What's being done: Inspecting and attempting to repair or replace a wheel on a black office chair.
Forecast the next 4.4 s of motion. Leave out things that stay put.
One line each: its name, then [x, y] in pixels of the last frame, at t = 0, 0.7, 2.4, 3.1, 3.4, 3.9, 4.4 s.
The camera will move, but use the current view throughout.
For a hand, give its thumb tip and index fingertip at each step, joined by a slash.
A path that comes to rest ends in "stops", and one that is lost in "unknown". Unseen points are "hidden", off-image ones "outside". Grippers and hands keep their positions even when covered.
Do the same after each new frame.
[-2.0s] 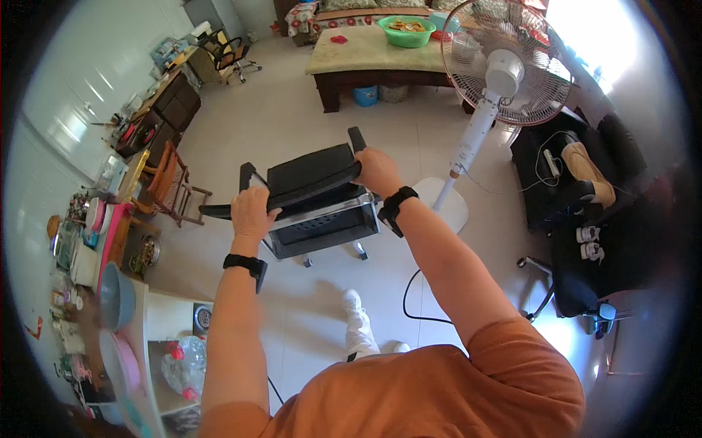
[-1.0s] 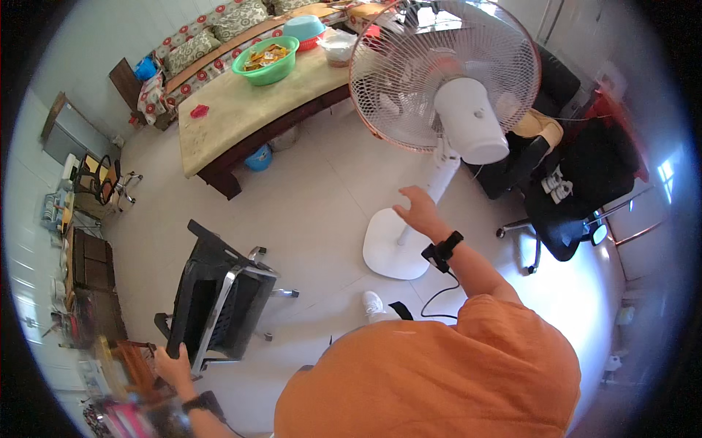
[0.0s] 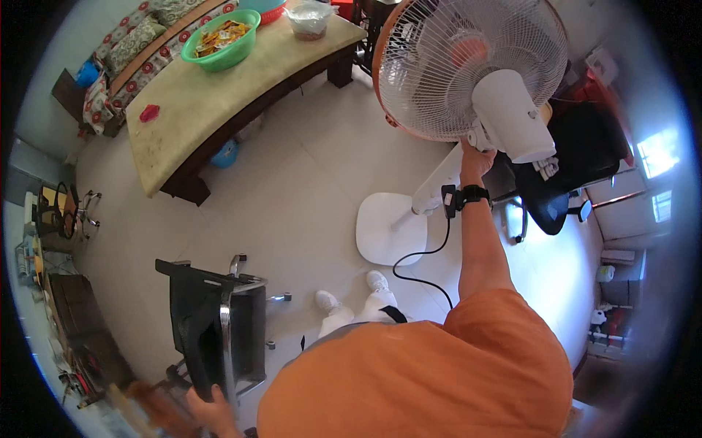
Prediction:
black office chair: [217, 326] [224, 323] [230, 332] [232, 334] [229, 341] [228, 336] [181, 365]
white and orange pedestal fan: [472, 126] [463, 102] [478, 103] [522, 148] [522, 163] [494, 153] [476, 149]
left hand: [211, 382]/[189, 388] [197, 365]/[175, 374] [192, 361]/[178, 369] [186, 359]/[167, 364] [183, 359]/[167, 364] [196, 357]/[181, 365] [213, 360]/[200, 368]
right hand: [471, 135]/[483, 131] [449, 126]/[456, 121] [488, 115]/[494, 108] [501, 168]/[505, 162] [500, 168]/[503, 162] [488, 218]/[489, 216] [363, 241]/[356, 228]

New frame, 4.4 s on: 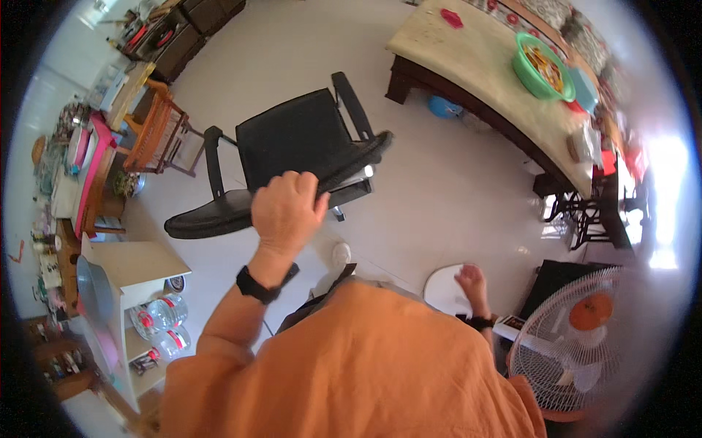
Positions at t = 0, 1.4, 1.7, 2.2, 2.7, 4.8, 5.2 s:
black office chair: [296, 159] [298, 149] [302, 133] [323, 87] [367, 31] [418, 57] [409, 65]
left hand: [325, 197]/[310, 186] [251, 274]/[247, 244] [260, 268]/[262, 252] [256, 111]/[211, 138] outside [414, 99]/[399, 88] [426, 125]/[401, 118]
right hand: [454, 280]/[461, 270] [374, 136]/[357, 132] [357, 127]/[348, 129] [366, 116]/[356, 115] [407, 135]/[394, 127] [489, 76]/[483, 87] [469, 85]/[478, 84]

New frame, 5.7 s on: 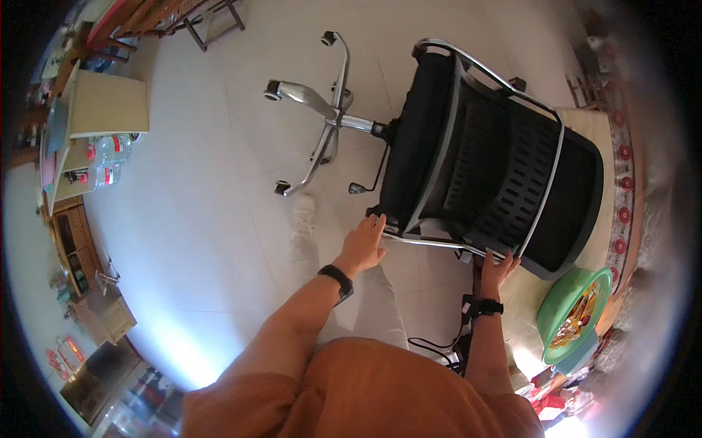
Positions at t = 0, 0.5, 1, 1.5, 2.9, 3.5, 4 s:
black office chair: [455, 153] [402, 134] [384, 115] [366, 111] [336, 135] [336, 135] [340, 126]
left hand: [383, 249]/[382, 217] [280, 230]/[279, 216] [251, 162]/[251, 151] [273, 198]/[273, 194] [281, 193]/[302, 196] [294, 195]/[301, 200] [297, 200]/[302, 204]
right hand: [488, 253]/[508, 249] [373, 201]/[388, 184] [303, 114]/[314, 87] [317, 109]/[315, 95] [329, 96]/[335, 77] [328, 94]/[331, 79] [334, 105]/[330, 84]

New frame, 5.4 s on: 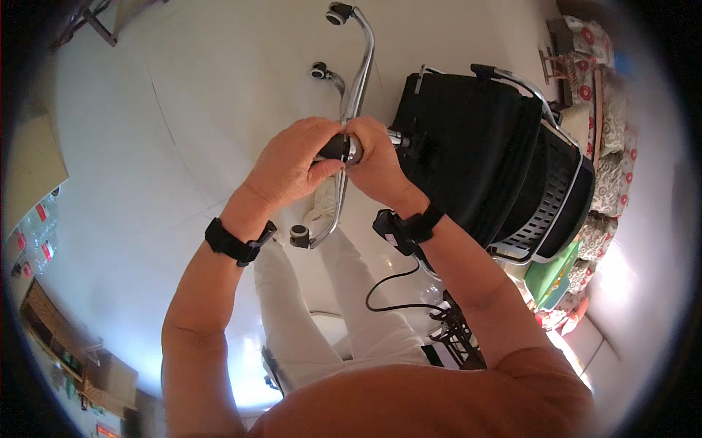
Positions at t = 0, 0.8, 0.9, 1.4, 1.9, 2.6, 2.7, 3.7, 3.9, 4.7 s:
black office chair: [466, 153] [461, 156] [461, 157] [461, 159] [458, 157] stops
left hand: [341, 169]/[339, 131] [333, 142]/[338, 137] [326, 131]/[336, 146] [338, 152]/[324, 124] [343, 159]/[331, 137] [331, 182]/[336, 112] [336, 195]/[325, 119] [318, 169]/[320, 107] [323, 183]/[326, 139] [307, 109]/[336, 131]

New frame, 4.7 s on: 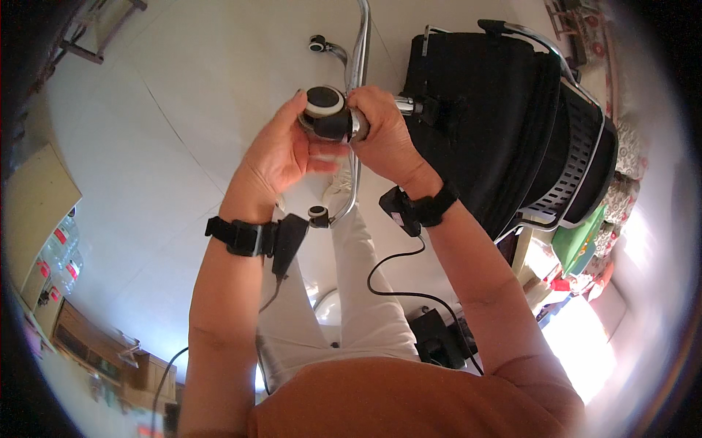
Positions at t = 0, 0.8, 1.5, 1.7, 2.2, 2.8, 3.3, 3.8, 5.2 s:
black office chair: [472, 124] [472, 124] [473, 124] [470, 123] [474, 126] [475, 124] [472, 121] [473, 123] [487, 138]
left hand: [301, 89]/[338, 107] [321, 82]/[332, 98] [305, 100]/[339, 116] [282, 94]/[310, 106] [251, 93]/[283, 107] [291, 80]/[315, 101] [331, 133]/[328, 101] [320, 127]/[310, 94] [285, 96]/[312, 113]
right hand: [351, 125]/[352, 115] [355, 126]/[357, 115] [359, 128]/[357, 114] [359, 128]/[355, 113] [361, 127]/[357, 113] [359, 125]/[357, 112] [373, 143]/[390, 110] [339, 140]/[324, 131] [350, 200]/[343, 200]

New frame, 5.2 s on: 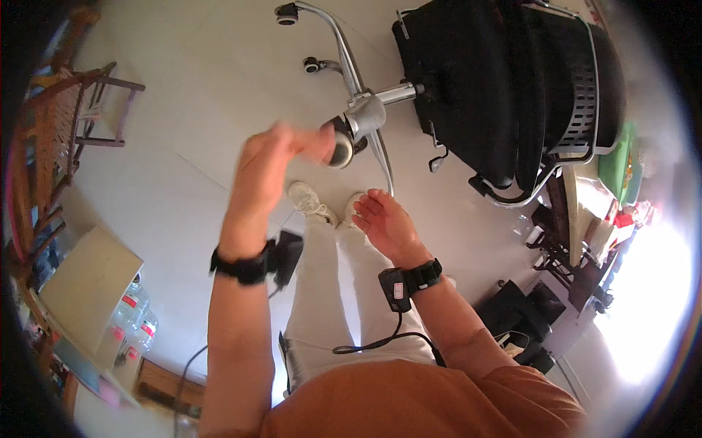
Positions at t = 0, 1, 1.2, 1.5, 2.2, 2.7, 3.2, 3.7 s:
black office chair: [472, 88] [469, 94] [469, 94] [457, 98] [464, 114] [457, 116] [453, 111] [451, 111]
left hand: [277, 126]/[308, 129] [269, 150]/[285, 183] [256, 125]/[266, 152] [326, 184]/[330, 164] [202, 97]/[251, 114] [212, 94]/[271, 113] [292, 84]/[318, 104] [296, 97]/[319, 131]
right hand: [378, 192]/[372, 194] [389, 220]/[383, 221] [379, 212]/[365, 209] [387, 169]/[357, 151] [381, 164]/[342, 142] [375, 168]/[337, 148] [369, 156]/[333, 137] [372, 159]/[339, 145]

